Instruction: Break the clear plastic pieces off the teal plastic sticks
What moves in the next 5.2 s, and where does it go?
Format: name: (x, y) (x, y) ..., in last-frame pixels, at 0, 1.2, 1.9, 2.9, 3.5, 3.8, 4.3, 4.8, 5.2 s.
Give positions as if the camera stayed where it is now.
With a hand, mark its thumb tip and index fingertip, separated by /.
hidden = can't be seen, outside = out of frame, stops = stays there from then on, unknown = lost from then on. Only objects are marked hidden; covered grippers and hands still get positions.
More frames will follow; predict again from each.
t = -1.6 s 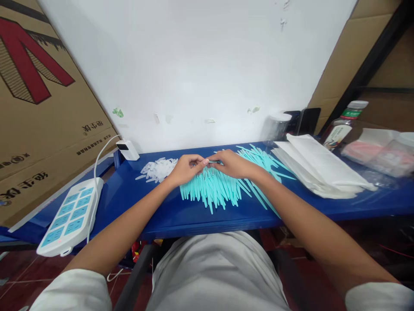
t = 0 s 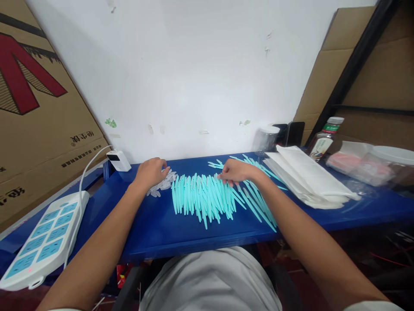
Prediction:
bunch of teal plastic sticks: hidden (224, 160) (225, 156) (222, 160) (208, 168) (208, 168) (212, 174) (206, 170) (202, 176)
clear plastic piece: hidden hidden hidden hidden (196, 175) (187, 165) hidden hidden hidden
left hand: (169, 168)/(165, 169) (182, 169)/(181, 168) (189, 172)/(188, 167) (189, 170)/(188, 166) (196, 168)/(192, 175) (186, 159)/(184, 168) (172, 168)/(167, 171) (196, 172)/(192, 178) (199, 180)/(195, 184)
right hand: (217, 177)/(226, 183) (228, 163)/(227, 160) (227, 157)/(226, 163) (219, 167)/(225, 169) (202, 181)/(207, 183) (204, 180)/(212, 183) (210, 185)/(226, 179) (204, 175)/(214, 176) (202, 182)/(210, 183)

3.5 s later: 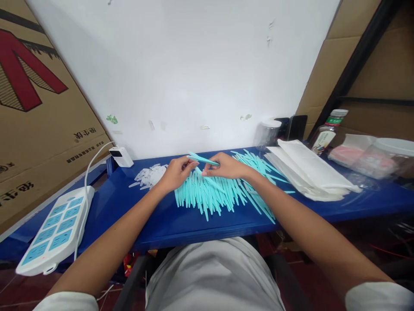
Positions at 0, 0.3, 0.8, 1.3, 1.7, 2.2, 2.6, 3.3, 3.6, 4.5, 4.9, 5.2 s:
bunch of teal plastic sticks: (208, 162) (208, 162) (213, 169) (207, 164) (203, 170) (203, 170) (206, 165) (207, 166) (206, 165) (208, 179) (216, 171) (218, 175)
clear plastic piece: (197, 169) (188, 159) hidden hidden hidden hidden hidden hidden hidden hidden hidden hidden
clear plastic piece: hidden hidden hidden hidden hidden (194, 167) (179, 155) hidden hidden hidden hidden hidden
clear plastic piece: hidden hidden hidden hidden hidden hidden hidden hidden hidden (196, 169) (178, 160) hidden
left hand: (197, 162)/(193, 169) (186, 154)/(184, 162) (173, 163)/(169, 166) (197, 167)/(193, 172) (200, 174)/(196, 178) (198, 167)/(195, 170) (179, 151)/(176, 158) (192, 160)/(189, 171) (190, 157)/(186, 167) (198, 162)/(192, 170) (177, 152)/(173, 162) (175, 161)/(171, 167)
right hand: (203, 175)/(208, 177) (205, 174)/(212, 177) (211, 179)/(226, 173) (205, 169)/(215, 170) (202, 176)/(210, 177) (202, 176)/(214, 177) (206, 173)/(218, 174) (206, 172)/(217, 174) (204, 172)/(213, 178) (201, 176)/(206, 180) (214, 171)/(218, 174) (216, 178)/(222, 178)

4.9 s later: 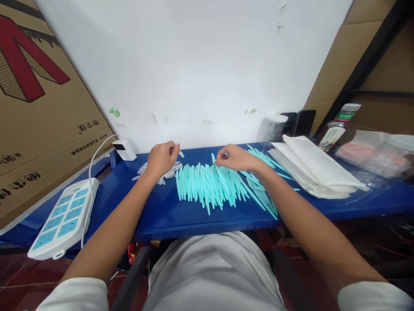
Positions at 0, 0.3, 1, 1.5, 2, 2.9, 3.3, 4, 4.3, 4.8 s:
bunch of teal plastic sticks: (219, 166) (221, 170) (211, 170) (212, 161) (210, 163) (222, 169) hidden hidden hidden hidden
bunch of teal plastic sticks: hidden hidden hidden hidden hidden hidden hidden (243, 159) (240, 157) (221, 153)
clear plastic piece: hidden hidden hidden (198, 155) (199, 155) (185, 153) hidden hidden hidden hidden
left hand: (180, 146)/(176, 156) (178, 155)/(173, 161) (212, 165)/(211, 168) (200, 155)/(199, 157) (201, 155)/(199, 156) (184, 148)/(181, 152) (177, 154)/(176, 157) (180, 157)/(179, 156) (188, 157)/(187, 158) (196, 156)/(194, 155)
right hand: (217, 165)/(221, 169) (219, 173)/(224, 173) (210, 178)/(209, 167) (208, 159)/(210, 166) (207, 162)/(209, 167) (219, 165)/(226, 170) (226, 157)/(230, 161) (239, 163)/(245, 161) (238, 160)/(242, 161) (221, 152)/(222, 153)

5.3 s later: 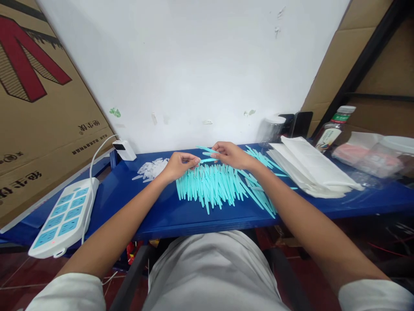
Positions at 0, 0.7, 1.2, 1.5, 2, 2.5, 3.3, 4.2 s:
bunch of teal plastic sticks: (215, 155) (213, 159) (209, 162) (212, 163) (215, 168) (216, 168) (231, 166) (229, 173)
left hand: (201, 160)/(199, 162) (200, 157)/(198, 161) (205, 163)/(202, 165) (203, 162)/(200, 163) (203, 164)/(201, 165) (202, 163)/(200, 164) (185, 147)/(183, 149) (188, 149)/(185, 152)
right hand: (210, 156)/(214, 155) (210, 157)/(211, 158) (206, 159)/(209, 160) (212, 159)/(214, 160) (210, 162)/(213, 164) (207, 164)/(215, 169) (220, 160)/(224, 166) (225, 168)/(233, 177)

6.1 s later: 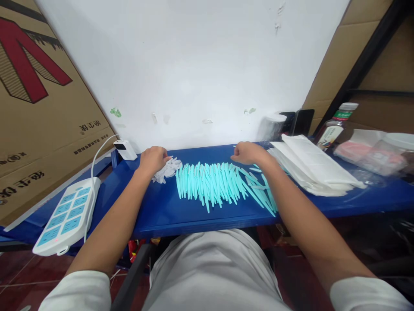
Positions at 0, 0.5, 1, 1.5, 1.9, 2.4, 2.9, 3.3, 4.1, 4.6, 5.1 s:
bunch of teal plastic sticks: hidden (255, 161) (253, 160) (246, 153) (214, 160) (212, 166) (214, 169) (215, 164) (213, 164) (221, 159) (223, 164)
clear plastic piece: hidden hidden hidden hidden hidden hidden hidden hidden (200, 162) (186, 151) (186, 152)
left hand: (171, 158)/(166, 159) (176, 155)/(171, 154) (177, 155)/(172, 155) (187, 154)/(184, 155) (204, 159)/(202, 163) (204, 162)/(202, 164) (207, 166)/(205, 168) (202, 160)/(200, 162) (203, 162)/(200, 168) (186, 149)/(183, 156) (187, 150)/(183, 158)
right hand: (234, 160)/(238, 161) (246, 174)/(255, 171) (244, 162)/(251, 161) (232, 142)/(235, 146) (208, 163)/(215, 165) (207, 164)/(221, 172) (208, 168)/(220, 178) (209, 165)/(211, 163) (210, 164)/(214, 168) (219, 157)/(224, 163) unknown

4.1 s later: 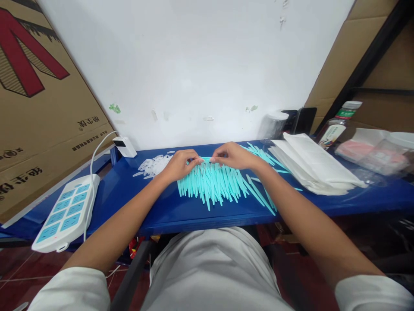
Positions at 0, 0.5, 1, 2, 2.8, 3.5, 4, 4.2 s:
bunch of teal plastic sticks: (213, 162) (222, 157) (224, 162) (228, 172) hidden hidden hidden hidden
teal plastic stick: (260, 195) (260, 195) (260, 195) (260, 195) (260, 195) (252, 191) stops
clear plastic piece: (201, 160) (186, 148) (186, 149) (183, 150) hidden hidden hidden hidden
left hand: (204, 160)/(201, 166) (187, 147)/(183, 154) (188, 148)/(184, 155) (184, 150)/(178, 157) (176, 156)/(169, 159) (183, 154)/(176, 157) stops
right hand: (211, 162)/(215, 166) (220, 154)/(225, 161) unknown

